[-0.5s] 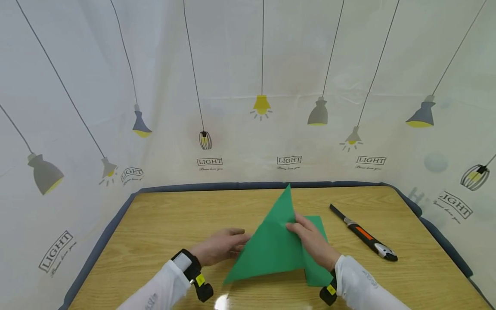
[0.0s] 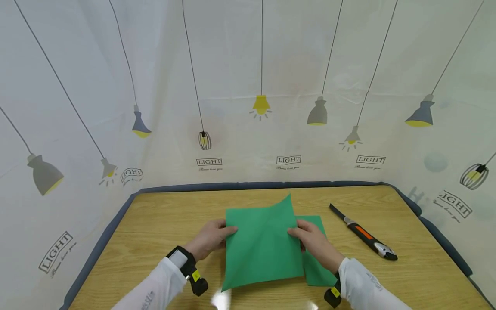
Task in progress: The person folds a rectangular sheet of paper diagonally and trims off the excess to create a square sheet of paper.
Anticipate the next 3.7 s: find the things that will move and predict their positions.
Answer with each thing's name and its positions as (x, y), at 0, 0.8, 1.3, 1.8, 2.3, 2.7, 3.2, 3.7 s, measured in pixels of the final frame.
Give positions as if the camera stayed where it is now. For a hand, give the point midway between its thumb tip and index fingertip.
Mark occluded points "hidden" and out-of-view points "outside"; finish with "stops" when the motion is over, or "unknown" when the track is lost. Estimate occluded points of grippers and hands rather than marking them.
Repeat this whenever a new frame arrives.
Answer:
left hand: (238, 223) (225, 227) (227, 228) (228, 230) (229, 230) (229, 230) (250, 242) (251, 258)
right hand: (290, 228) (287, 240) (286, 242) (285, 243) (274, 232) (272, 236) stops

